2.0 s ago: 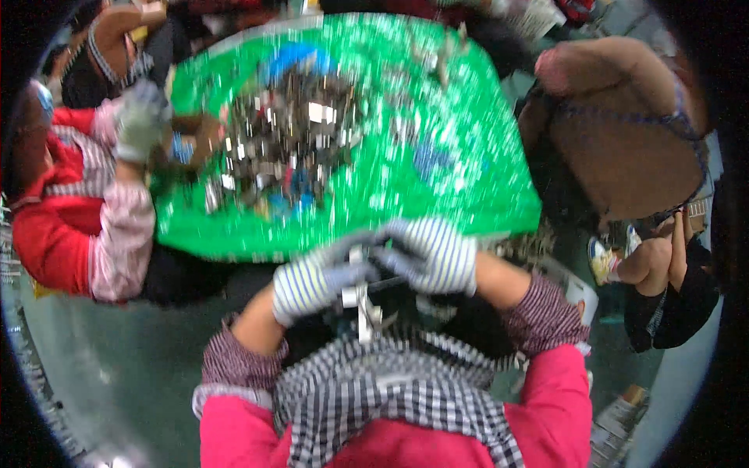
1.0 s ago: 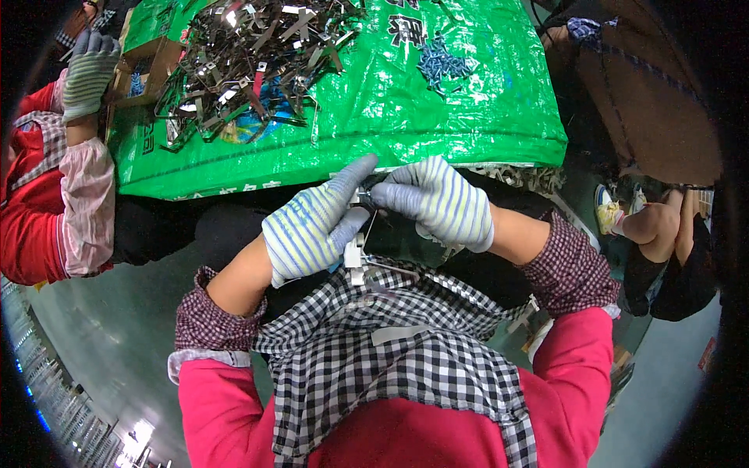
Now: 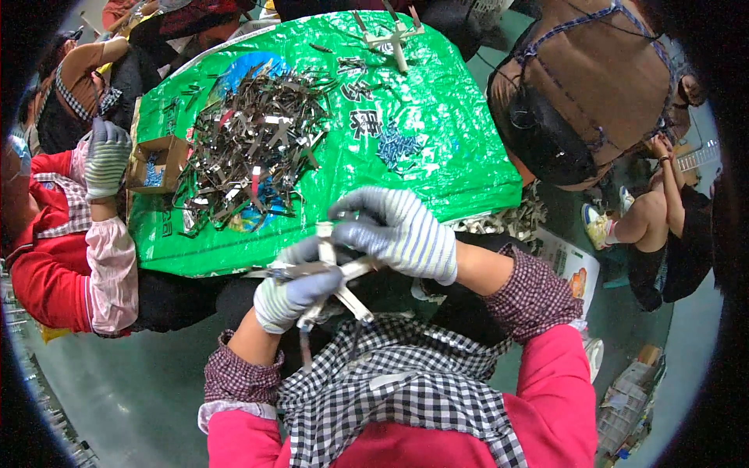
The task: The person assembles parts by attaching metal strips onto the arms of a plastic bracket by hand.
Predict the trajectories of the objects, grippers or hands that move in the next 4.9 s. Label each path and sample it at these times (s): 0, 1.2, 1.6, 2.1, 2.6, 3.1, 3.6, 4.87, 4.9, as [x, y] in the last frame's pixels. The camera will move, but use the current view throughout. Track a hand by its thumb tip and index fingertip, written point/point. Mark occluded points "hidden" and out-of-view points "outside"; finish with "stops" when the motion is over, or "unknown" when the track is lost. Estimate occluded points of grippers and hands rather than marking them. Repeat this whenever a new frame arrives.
white five-armed plastic bracket: [331, 278] [315, 262] [317, 266] [322, 261] [336, 285] [336, 288] [333, 282] stops
metal strip with red side: hidden [358, 200] [360, 235] [357, 225] [373, 244] [359, 252] [357, 247] stops
left hand: [339, 275]/[346, 240] [316, 238]/[316, 203] [312, 241]/[320, 204] [342, 257]/[331, 210] [326, 267]/[340, 229] [345, 254]/[350, 231] [335, 246]/[341, 226] [330, 242]/[333, 227] [330, 242]/[334, 227]
right hand: [341, 224]/[336, 215] [348, 197]/[336, 183] [348, 225]/[336, 211] [348, 227]/[344, 214] [364, 243]/[361, 230] [353, 241]/[355, 216] [360, 228]/[348, 212] [364, 235]/[348, 221] [364, 235]/[348, 220]

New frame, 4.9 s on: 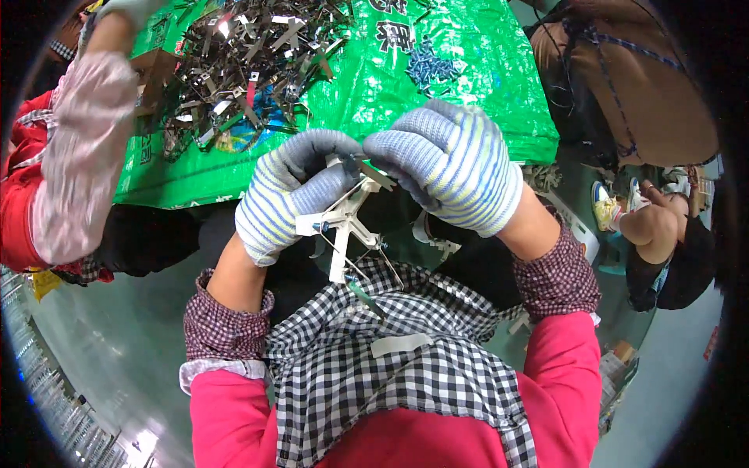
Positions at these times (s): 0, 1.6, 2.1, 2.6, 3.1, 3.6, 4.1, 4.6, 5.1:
white five-armed plastic bracket: [344, 216] [344, 237] [344, 243] [342, 261] [344, 265] [350, 257] [346, 233] [368, 212] [298, 174]
metal strip with red side: [376, 177] [375, 199] [376, 187] [368, 208] [374, 194] [382, 197] [345, 160] [348, 160] [257, 210]
left hand: [348, 171]/[354, 152] [343, 199]/[344, 172] [346, 202]/[345, 185] [350, 202]/[352, 191] [353, 219]/[347, 204] [351, 215]/[348, 198] [282, 191]/[295, 152] [341, 247]/[357, 168] [265, 159]/[317, 115]
right hand: [394, 167]/[379, 145] [392, 194]/[374, 167] [377, 195]/[375, 192] [401, 215]/[384, 185] [375, 216]/[380, 209] [384, 216]/[372, 207] [389, 176]/[381, 172] [378, 155]/[378, 166] [457, 22]/[450, 15]

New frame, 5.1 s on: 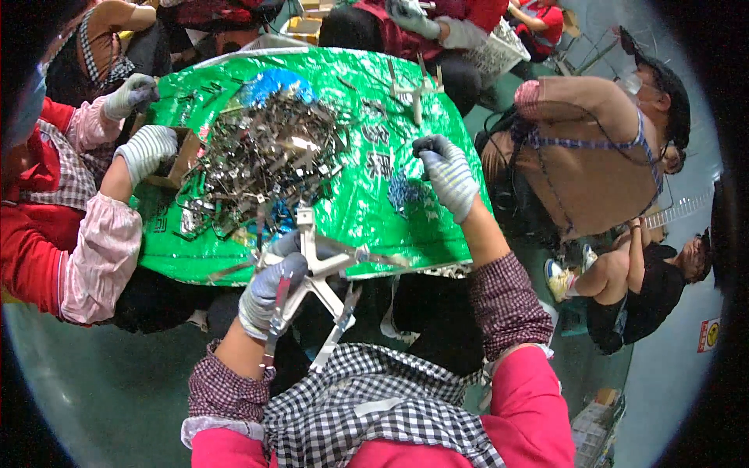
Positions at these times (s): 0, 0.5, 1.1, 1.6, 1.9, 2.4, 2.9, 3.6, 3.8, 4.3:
white five-armed plastic bracket: [312, 273] [294, 261] [334, 229] [336, 238] [335, 257] [359, 263] [366, 268] [365, 270] [383, 286] [365, 293]
brownish metal strip: hidden hidden [445, 165] [426, 163] [417, 186] [428, 233] [413, 242] [403, 244] [414, 256] hidden
left hand: [296, 260]/[324, 232] [284, 243]/[310, 231] [342, 203]/[347, 165] [315, 186]/[338, 179] [332, 217]/[330, 197] [372, 227]/[373, 207] [382, 245]/[381, 213] [385, 270]/[380, 221] [362, 307]/[384, 235] [365, 260]/[369, 247]
right hand: [419, 152]/[415, 145] [397, 134]/[400, 137] [454, 142]/[445, 136] [431, 166]/[423, 150] [419, 189]/[413, 174] [410, 227]/[404, 214] [405, 234]/[396, 221] [397, 238]/[392, 226] [407, 253]/[401, 239] [378, 268]/[373, 252]

